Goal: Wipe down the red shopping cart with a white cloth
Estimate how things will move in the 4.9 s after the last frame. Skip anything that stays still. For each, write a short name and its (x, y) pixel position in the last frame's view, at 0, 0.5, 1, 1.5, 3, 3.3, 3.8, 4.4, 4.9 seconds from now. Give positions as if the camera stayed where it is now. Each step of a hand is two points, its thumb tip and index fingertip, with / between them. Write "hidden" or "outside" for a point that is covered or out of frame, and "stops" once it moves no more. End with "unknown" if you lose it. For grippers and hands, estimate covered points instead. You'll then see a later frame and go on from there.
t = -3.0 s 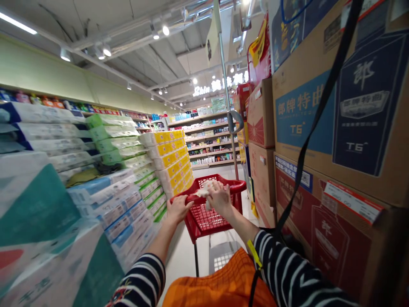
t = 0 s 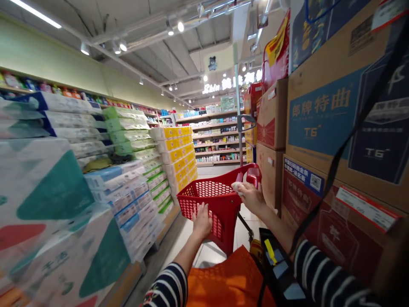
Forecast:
red shopping cart: (216, 205) (220, 200) (217, 207) (207, 211) stops
white cloth: (237, 187) (228, 190) (233, 193) (215, 198) (208, 205) (176, 211) (196, 207) (213, 200) (212, 197)
left hand: (209, 218)/(208, 205) (206, 218)/(205, 206) (200, 217)/(202, 204) (194, 227)/(197, 209) (207, 209)/(208, 203) (175, 217)/(177, 209) (192, 214)/(195, 206) (210, 209)/(214, 200) (214, 211)/(211, 196)
right hand: (242, 194)/(235, 191) (233, 195)/(225, 192) (238, 197)/(230, 194) (218, 203)/(214, 201) (222, 208)/(218, 201) (223, 209)/(218, 202) (219, 209)/(214, 200) (226, 206)/(221, 196) (212, 208)/(207, 199)

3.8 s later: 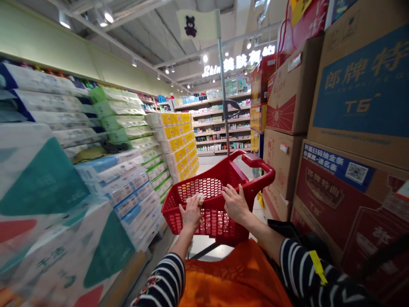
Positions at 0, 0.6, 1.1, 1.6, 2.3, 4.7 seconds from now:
white cloth: (199, 199) (219, 191) (218, 188) (236, 183) (241, 179) (163, 209)
left hand: (196, 206)/(199, 197) (216, 201)/(220, 191) (220, 203)/(217, 187) (205, 213)/(204, 198) (207, 214)/(204, 198) (163, 242)/(163, 234)
right hand: (227, 201)/(220, 192) (235, 198)/(228, 187) (218, 201)/(213, 190) (245, 188)/(237, 182) (250, 184)/(243, 178) (168, 219)/(161, 218)

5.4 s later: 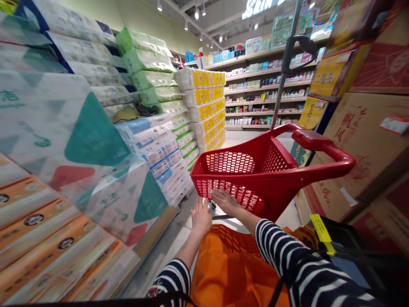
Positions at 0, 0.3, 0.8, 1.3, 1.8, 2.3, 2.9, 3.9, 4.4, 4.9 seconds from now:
white cloth: (213, 193) (214, 182) (229, 191) (244, 209) (254, 204) (273, 188) (242, 185) (211, 186) (206, 195) (209, 198)
left hand: (207, 215)/(207, 199) (210, 214)/(208, 198) (225, 217)/(224, 200) (236, 225)/(235, 207) (252, 225)/(251, 205) (248, 221)/(247, 201) (233, 216)/(232, 199) (209, 210)/(207, 195) (199, 213)/(197, 197) (199, 215)/(198, 199)
right hand: (217, 202)/(211, 199) (220, 193)/(212, 189) (234, 201)/(227, 196) (246, 213)/(240, 208) (258, 212)/(250, 206) (281, 202)/(269, 194) (249, 197)/(240, 192) (217, 197)/(210, 192) (207, 200)/(203, 197) (211, 203)/(206, 201)

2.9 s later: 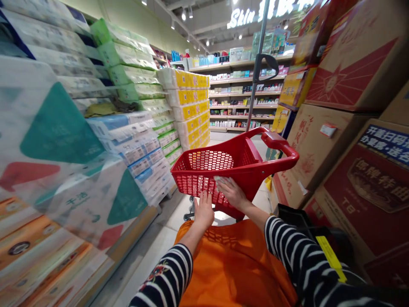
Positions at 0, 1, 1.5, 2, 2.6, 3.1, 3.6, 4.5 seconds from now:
white cloth: (218, 180) (190, 181) (186, 191) (188, 194) (204, 193) (219, 192) (232, 189) (250, 161)
left hand: (209, 209)/(209, 193) (188, 204)/(187, 190) (178, 208)/(177, 194) (177, 210)/(177, 195) (196, 204)/(197, 189) (209, 200)/(208, 184) (220, 202)/(219, 186) (218, 186)/(217, 170)
right hand: (223, 190)/(216, 186) (196, 192)/(189, 188) (186, 196)/(183, 193) (190, 199)/(186, 197) (204, 198)/(200, 194) (222, 199)/(216, 194) (239, 197)/(231, 193) (257, 170)/(247, 162)

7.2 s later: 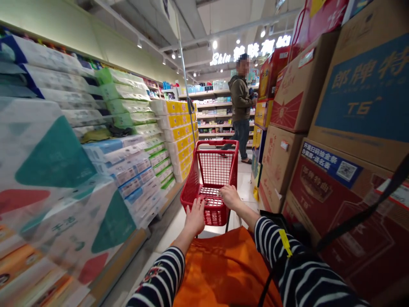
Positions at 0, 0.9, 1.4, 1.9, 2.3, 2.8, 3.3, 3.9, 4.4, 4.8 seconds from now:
white cloth: (220, 194) (216, 199) (217, 199) (207, 202) (197, 201) (216, 202) (214, 201) (208, 202) (211, 199) (212, 201)
left hand: (200, 221)/(203, 201) (192, 217)/(194, 199) (219, 200)/(221, 193) (210, 205)/(212, 198) (196, 207)/(200, 199) (213, 209)/(218, 202) (213, 211)/(217, 202) (205, 210)/(210, 202) (210, 209)/(213, 202) (211, 210)/(213, 200)
right hand: (221, 194)/(218, 195) (219, 206)/(213, 197) (221, 203)/(217, 196) (226, 209)/(218, 199) (225, 210)/(219, 201) (226, 211)/(220, 200) (223, 211)/(219, 199) (224, 211)/(220, 198) (226, 210)/(222, 197) (222, 210)/(219, 197)

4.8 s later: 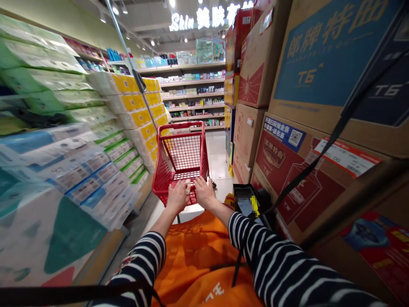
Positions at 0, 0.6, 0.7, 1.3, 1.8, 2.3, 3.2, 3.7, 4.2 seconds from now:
white cloth: (187, 185) (190, 185) (190, 186) (181, 187) (178, 187) (171, 189) (189, 185) (158, 187) (160, 215)
left hand: (186, 194)/(188, 184) (191, 192)/(192, 183) (189, 192)/(190, 184) (178, 194)/(182, 186) (175, 195)/(179, 186) (170, 196)/(173, 187) (184, 194)/(189, 186) (156, 193)/(157, 187) (157, 210)/(160, 207)
right hand: (197, 192)/(194, 180) (196, 191)/(192, 182) (198, 191)/(192, 182) (202, 191)/(196, 181) (203, 191)/(196, 181) (204, 192)/(196, 181) (202, 191)/(194, 181) (203, 190)/(196, 180) (162, 213)/(159, 196)

